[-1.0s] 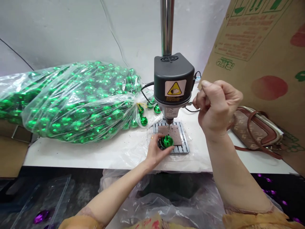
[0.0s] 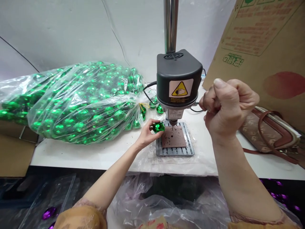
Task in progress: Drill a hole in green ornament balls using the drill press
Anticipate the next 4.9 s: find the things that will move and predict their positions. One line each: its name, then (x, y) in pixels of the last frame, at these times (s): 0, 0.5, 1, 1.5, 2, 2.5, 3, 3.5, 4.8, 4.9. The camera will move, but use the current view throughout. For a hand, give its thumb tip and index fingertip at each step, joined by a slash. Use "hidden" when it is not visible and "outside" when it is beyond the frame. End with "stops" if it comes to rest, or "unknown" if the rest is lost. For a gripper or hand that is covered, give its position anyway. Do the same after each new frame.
drill press feed lever: (201, 103) (202, 103) (203, 103) (201, 107) (200, 110) (200, 112) (200, 102) stops
green ornament ball: (159, 127) (166, 131) (172, 133) (173, 133) (173, 133) (173, 133) (170, 143) hidden hidden hidden
left hand: (162, 130)/(160, 122) (169, 135)/(166, 126) (176, 138)/(172, 127) (179, 139)/(173, 128) (178, 138)/(173, 128) (178, 138)/(173, 128) (179, 151)/(169, 140) (156, 130)/(159, 130) (170, 129)/(164, 124) (171, 130)/(165, 124)
right hand: (215, 82)/(219, 108) (218, 80)/(220, 107) (219, 80)/(221, 107) (215, 94)/(220, 117) (211, 109)/(220, 128) (206, 121)/(218, 135) (214, 79)/(221, 105) (217, 79)/(220, 105) stops

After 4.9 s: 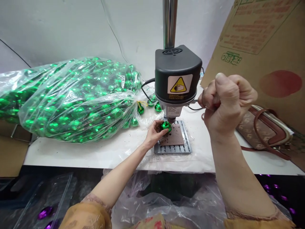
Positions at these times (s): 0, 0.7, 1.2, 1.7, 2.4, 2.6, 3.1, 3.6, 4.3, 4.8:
drill press feed lever: (200, 100) (200, 101) (200, 102) (199, 107) (199, 98) (199, 96) (198, 95) (200, 96) stops
green ornament ball: (166, 127) (170, 130) (171, 131) (171, 132) (171, 132) (168, 142) hidden hidden hidden hidden
green ornament ball: (158, 107) (158, 107) (158, 107) (158, 107) (158, 107) (158, 107) (158, 107) (152, 113) (166, 127) (170, 131)
left hand: (169, 128)/(163, 123) (175, 135)/(169, 126) (176, 136)/(170, 127) (176, 136)/(169, 127) (176, 136)/(169, 126) (174, 147)/(168, 139) (157, 118)/(160, 117) (157, 115)/(156, 108) (169, 131)/(162, 124) (174, 136)/(170, 125)
right hand: (217, 77)/(219, 103) (217, 77)/(220, 104) (216, 83)/(217, 109) (211, 106)/(218, 126) (210, 73)/(218, 97) (212, 65)/(220, 91) (210, 67)/(220, 94) (212, 68)/(218, 94) (215, 63)/(220, 94) (215, 64)/(221, 94)

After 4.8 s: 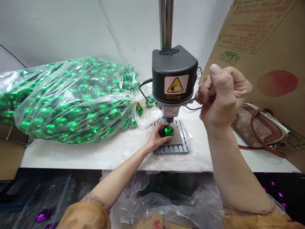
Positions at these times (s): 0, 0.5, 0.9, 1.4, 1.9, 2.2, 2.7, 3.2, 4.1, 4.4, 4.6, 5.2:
drill press feed lever: (197, 98) (197, 100) (196, 105) (195, 107) (195, 109) (195, 112) (197, 97) (196, 98) (198, 100) stops
green ornament ball: (168, 131) (169, 131) (169, 131) (169, 131) (169, 131) (169, 132) (172, 183) hidden hidden hidden hidden hidden
green ornament ball: (139, 110) (139, 110) (139, 110) (139, 110) (139, 110) (139, 110) (139, 110) (140, 109) (158, 129) (163, 132) (165, 131) (169, 131)
left hand: (173, 136)/(168, 125) (174, 137)/(168, 126) (174, 138)/(168, 126) (174, 138)/(168, 126) (174, 137)/(168, 126) (175, 137)/(168, 126) (180, 197)/(176, 176) (150, 113)/(149, 110) (159, 125)/(158, 125) (165, 132)/(161, 125) (168, 133)/(165, 126) (174, 135)/(169, 125)
right hand: (210, 64)/(217, 94) (214, 70)/(216, 100) (211, 97)/(215, 119) (208, 106)/(214, 125) (201, 115)/(215, 130) (198, 122)/(209, 134) (208, 69)/(217, 95) (211, 72)/(215, 98) (215, 74)/(215, 102) (215, 76)/(214, 103) stops

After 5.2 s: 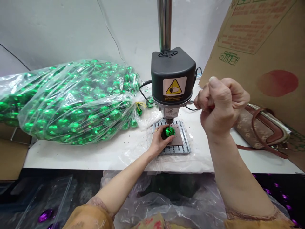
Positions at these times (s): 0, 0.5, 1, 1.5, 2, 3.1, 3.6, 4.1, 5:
drill press feed lever: (196, 101) (194, 106) (194, 110) (194, 112) (194, 98) (192, 97) (192, 97) (192, 99) (192, 100)
green ornament ball: (169, 132) (168, 131) (168, 131) (167, 132) (165, 158) hidden hidden hidden hidden
green ornament ball: (150, 103) (150, 103) (150, 103) (150, 103) (150, 103) hidden hidden (148, 108) (143, 130)
left hand: (174, 135)/(169, 126) (173, 135)/(169, 126) (173, 135)/(169, 126) (173, 135)/(169, 127) (177, 163)/(169, 153) unknown
right hand: (211, 78)/(213, 105) (209, 102)/(215, 123) (202, 115)/(212, 131) (200, 119)/(210, 133) (204, 70)/(213, 94) (203, 75)/(213, 96) (203, 77)/(212, 97) (204, 78)/(212, 99) (204, 79)/(214, 100)

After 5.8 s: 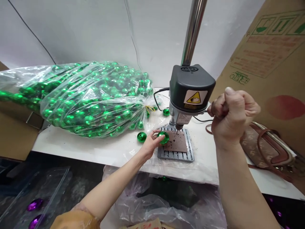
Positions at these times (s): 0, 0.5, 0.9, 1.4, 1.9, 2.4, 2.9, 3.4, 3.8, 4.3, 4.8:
drill press feed lever: (209, 110) (210, 111) (210, 110) (210, 110) (209, 115) (208, 116) (207, 117) (211, 103) stops
green ornament ball: (163, 137) (175, 133) (177, 132) (181, 136) (179, 135) (180, 134) (179, 134) (175, 132) (168, 177) hidden hidden
green ornament ball: (142, 137) (142, 137) (142, 137) (142, 137) (142, 137) (142, 137) (142, 137) (142, 137) (142, 137) (148, 137) (175, 133)
left hand: (165, 135)/(161, 131) (174, 135)/(167, 131) (175, 136)/(172, 129) (178, 143)/(175, 132) (178, 143)/(175, 133) (178, 143)/(175, 133) (178, 143)/(175, 133) (175, 142)/(170, 135) (163, 192)/(169, 189) (148, 138)/(146, 133) (173, 135)/(169, 129)
right hand: (226, 91)/(229, 112) (228, 88)/(229, 112) (229, 88)/(229, 112) (230, 87)/(228, 111) (225, 105)/(225, 126) (219, 116)/(225, 134) (217, 117)/(224, 135) (219, 78)/(225, 95) (221, 79)/(226, 96) (222, 78)/(227, 96) (224, 71)/(228, 96)

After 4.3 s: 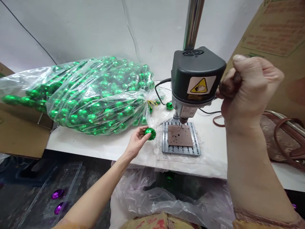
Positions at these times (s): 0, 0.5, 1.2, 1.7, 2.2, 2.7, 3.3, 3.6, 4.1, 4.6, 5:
drill press feed lever: (219, 93) (220, 93) (220, 94) (218, 106) (216, 108) (215, 110) (219, 97) (218, 98) (216, 96) (218, 96) (219, 96)
green ornament ball: (150, 134) (177, 128) (181, 131) (181, 131) (181, 131) (181, 131) (177, 139) (172, 186) hidden hidden hidden
green ornament ball: (170, 106) (170, 106) (170, 106) (170, 106) (170, 106) (170, 106) (170, 106) (170, 106) (168, 106) (167, 107) (173, 124)
left hand: (152, 133)/(149, 128) (177, 129)/(173, 123) (185, 137)/(179, 126) (185, 137)/(180, 126) (185, 137)/(179, 127) (184, 137)/(179, 126) (185, 145)/(176, 136) (175, 169)/(176, 163) unknown
right hand: (235, 59)/(241, 80) (238, 48)/(242, 81) (239, 54)/(240, 85) (235, 96)/(239, 121) (230, 108)/(235, 128) (223, 118)/(233, 134) (234, 71)/(241, 97) (237, 72)/(243, 97) (235, 74)/(243, 99) (237, 70)/(240, 99) (241, 67)/(240, 98)

